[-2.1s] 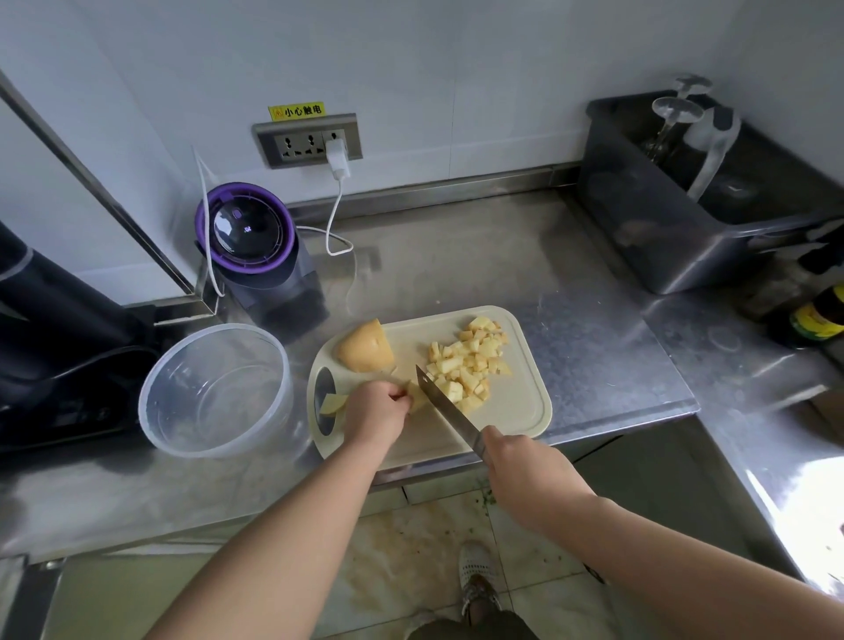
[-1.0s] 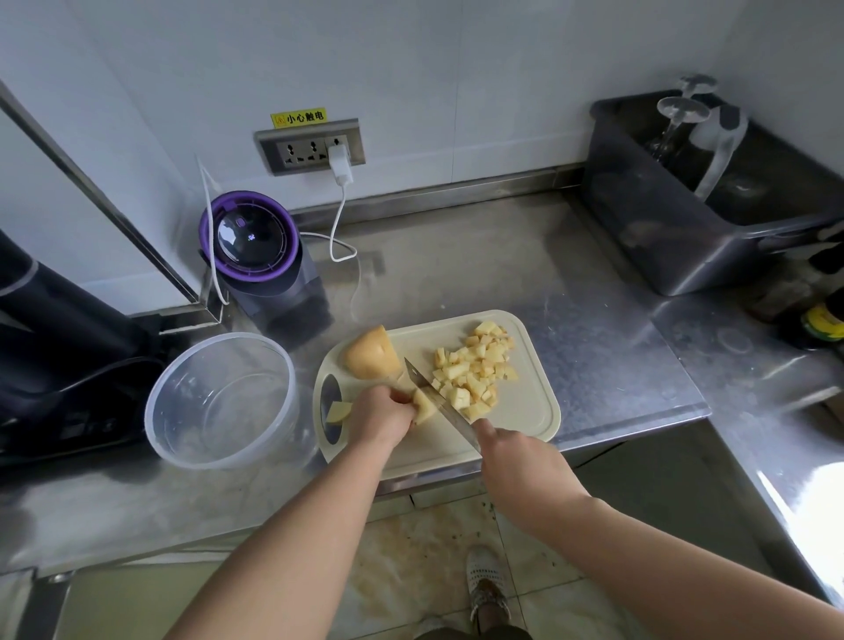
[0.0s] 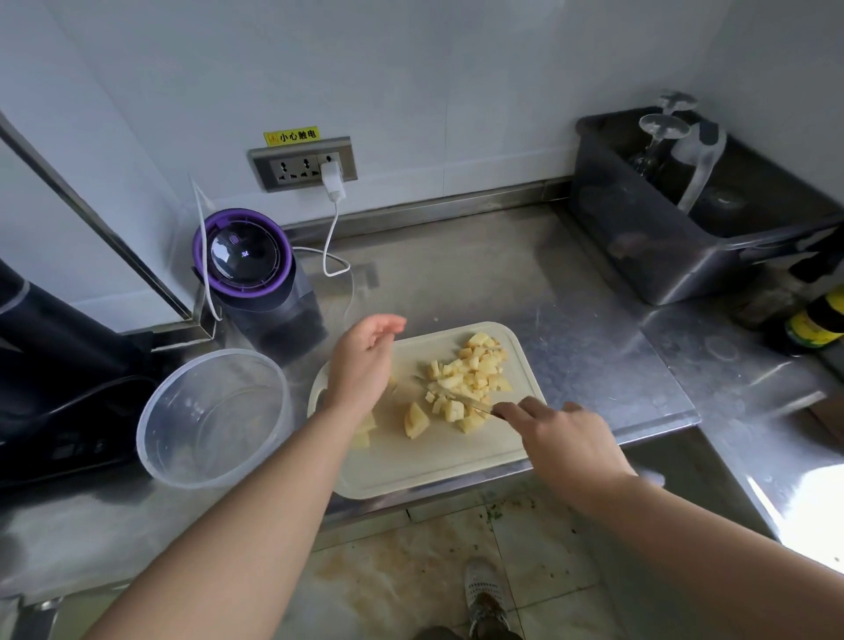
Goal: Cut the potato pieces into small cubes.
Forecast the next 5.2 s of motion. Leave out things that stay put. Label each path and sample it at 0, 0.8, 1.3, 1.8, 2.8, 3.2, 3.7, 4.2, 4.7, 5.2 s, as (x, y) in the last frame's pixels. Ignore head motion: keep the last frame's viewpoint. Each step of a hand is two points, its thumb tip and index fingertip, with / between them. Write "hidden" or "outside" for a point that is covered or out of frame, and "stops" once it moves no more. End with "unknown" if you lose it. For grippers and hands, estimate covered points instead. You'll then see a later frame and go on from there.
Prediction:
kitchen knife: (491, 410) (481, 419) (451, 434) (439, 431) (440, 428) (436, 436) (434, 438) (467, 412) (474, 417) (474, 421)
left hand: (384, 337)/(407, 325) (402, 401)/(407, 397) (406, 414)/(406, 420) (409, 418)/(407, 421) (407, 424)/(408, 423) (410, 422)/(410, 423) (408, 423)/(410, 425) (397, 405)/(396, 398) (404, 418)/(394, 398) (404, 423)/(396, 403)
right hand: (538, 423)/(492, 388) (507, 435)/(495, 426) (485, 463)/(470, 445) (484, 466)/(461, 439) (486, 461)/(459, 428) (483, 471)/(458, 441) (473, 473)/(452, 445) (500, 434)/(482, 417) (503, 437)/(488, 421) (502, 442)/(489, 427)

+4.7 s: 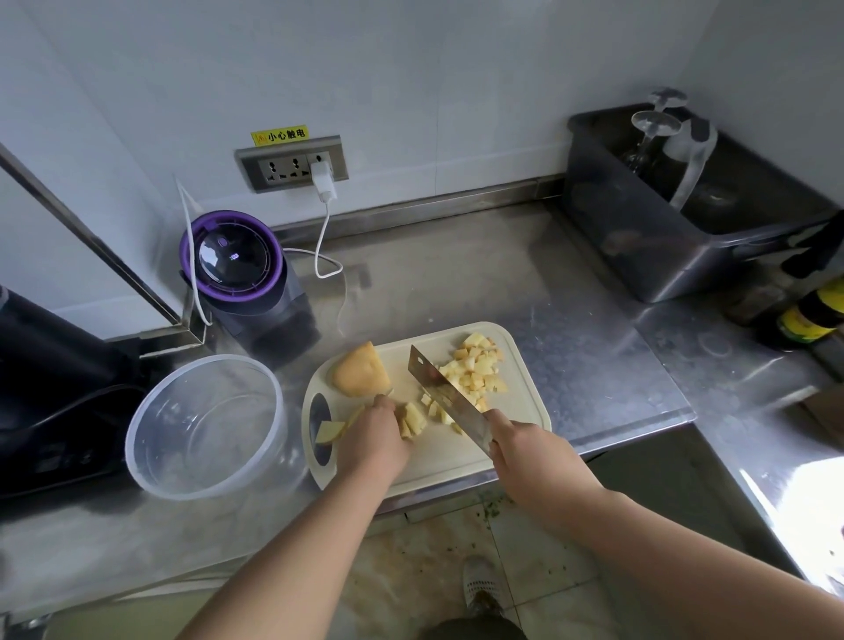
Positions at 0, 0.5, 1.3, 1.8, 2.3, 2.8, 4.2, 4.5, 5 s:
kitchen knife: (471, 420) (471, 424) (499, 415) (499, 425) (493, 462) (482, 479) (500, 464) (502, 454) (457, 455)
stacked potato slices: (411, 421) (411, 420) (416, 414) (423, 412) (414, 415) (414, 415) (414, 421) (415, 423) (409, 440)
left hand: (400, 422)/(390, 401) (400, 426)/(392, 406) (444, 441)/(437, 435) (432, 399)/(426, 389) (433, 447)/(430, 427) (431, 447)/(424, 441) (404, 418)/(417, 398) (413, 429)/(412, 411) (402, 440)/(398, 425)
right hand: (501, 439)/(486, 423) (500, 444)/(486, 429) (528, 436)/(516, 427) (527, 444)/(522, 443) (533, 489)/(520, 483) (531, 513)/(502, 482) (546, 473)/(528, 469) (542, 466)/(532, 466) (503, 482)/(478, 472)

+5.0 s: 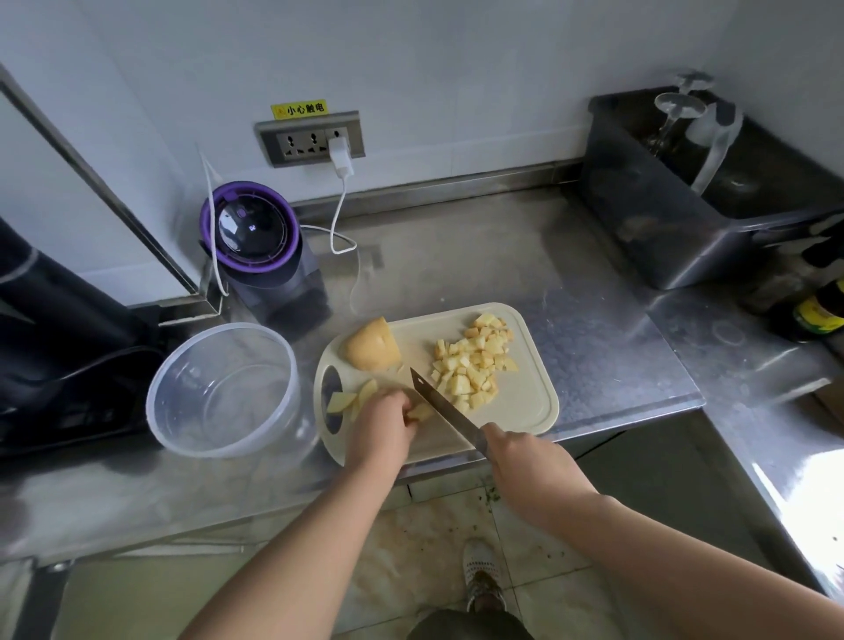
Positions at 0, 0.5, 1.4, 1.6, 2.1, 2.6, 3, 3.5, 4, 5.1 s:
kitchen knife: (466, 428) (459, 428) (456, 431) (454, 437) (492, 396) (537, 381) (512, 350) (494, 344) (475, 356) (493, 360)
stacked potato slices: (418, 413) (419, 413) (419, 415) (414, 416) (434, 391) hidden hidden hidden hidden hidden
potato slice: (367, 391) (367, 391) (367, 391) (367, 391) (367, 391) (370, 391) (372, 392) (379, 390) (406, 413) (406, 413)
potato slice: (355, 410) (355, 410) (355, 410) (355, 410) (355, 410) (355, 410) (355, 410) (355, 410) (355, 410) (407, 404)
left hand: (411, 412)/(408, 398) (420, 413)/(411, 401) (419, 415)/(412, 410) (414, 410)/(409, 406) (432, 390)/(425, 375) (429, 365)/(463, 368) (357, 382)/(371, 364) (381, 397)/(381, 368) (357, 371)/(373, 355) (427, 398)/(409, 388)
right hand: (510, 455)/(485, 445) (511, 464)/(483, 444) (509, 465)/(486, 452) (503, 467)/(477, 450) (534, 417)/(507, 396) (585, 410)/(529, 387) (531, 340)/(486, 331) (519, 335)/(480, 329) (503, 356)/(472, 343) (518, 356)/(486, 340)

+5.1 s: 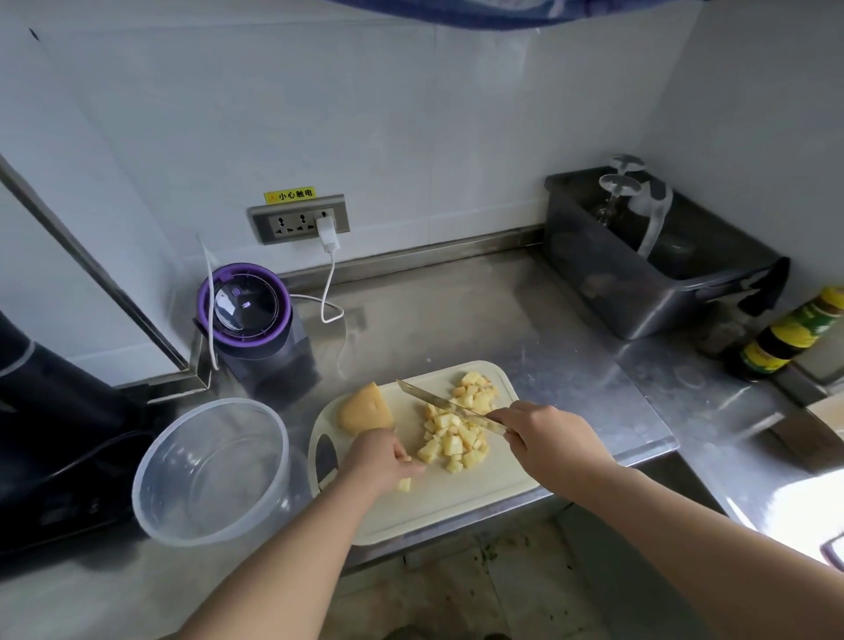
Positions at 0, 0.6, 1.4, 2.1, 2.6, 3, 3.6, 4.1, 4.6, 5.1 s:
kitchen knife: (484, 421) (477, 422) (470, 425) (469, 448) (451, 476) (445, 484) (442, 483) (440, 482) (441, 480) (431, 481)
small potato slice: (328, 479) (328, 479) (373, 455) (404, 469) (395, 465) hidden hidden hidden hidden hidden
left hand: (422, 462)/(404, 451) (403, 477)/(406, 450) (377, 452)/(375, 441) (419, 482)/(402, 443) (401, 477)/(397, 463) (390, 470)/(399, 466) (397, 472)/(399, 465) (391, 475)/(392, 459) (393, 465)/(395, 461) (398, 468)/(397, 464)
right hand: (507, 417)/(476, 402) (500, 417)/(472, 406) (495, 420)/(466, 407) (498, 451)/(490, 470) (485, 491)/(474, 493) (468, 502)/(458, 491) (462, 504)/(454, 489) (463, 504)/(458, 495) (471, 502)/(457, 487) (470, 506)/(447, 484)

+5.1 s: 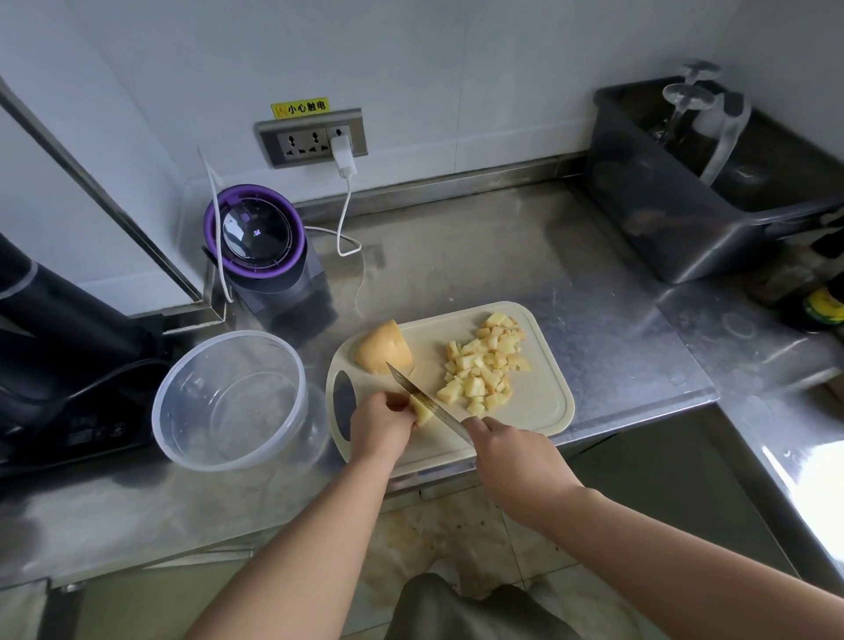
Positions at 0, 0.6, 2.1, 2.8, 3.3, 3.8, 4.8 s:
kitchen knife: (451, 421) (450, 421) (444, 427) (478, 398) (478, 396) (482, 398) (515, 451)
left hand: (417, 407)/(416, 403) (415, 406)/(412, 401) (410, 409)/(411, 405) (425, 408)/(397, 370) (408, 410)/(391, 370) (403, 424)/(398, 400) (449, 432)/(448, 424)
right hand: (491, 447)/(468, 425) (497, 452)/(470, 434) (487, 460)/(462, 434) (505, 418)/(491, 398) (505, 412)/(497, 400) (508, 412)/(503, 405) (570, 479)/(540, 458)

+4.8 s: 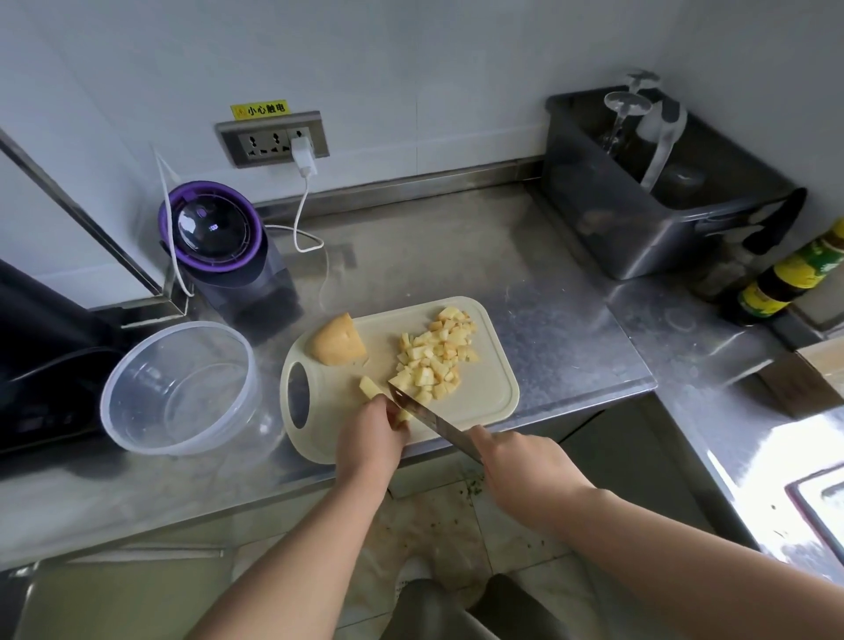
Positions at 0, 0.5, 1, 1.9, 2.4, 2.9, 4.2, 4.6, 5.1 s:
kitchen knife: (454, 434) (454, 425) (459, 433) (414, 411) (409, 405) (410, 394) (397, 409) (397, 417) (434, 384)
potato slice: (372, 388) (372, 388) (371, 390) (365, 410) (373, 397) (374, 393) (367, 397) (367, 396) (387, 379)
left hand: (396, 419)/(397, 412) (405, 409)/(397, 403) (361, 394)/(371, 360) (361, 413)/(359, 391) (362, 397)/(365, 387) (371, 393)/(364, 382) (363, 397)/(357, 391) (357, 395)/(356, 393) (378, 385)/(378, 376)
right hand: (503, 459)/(478, 441) (514, 454)/(483, 436) (497, 442)/(482, 436) (455, 428)/(438, 424) (448, 428)/(428, 418) (450, 418)/(428, 401) (440, 432)/(419, 416) (439, 445)/(417, 426) (465, 406)/(457, 401)

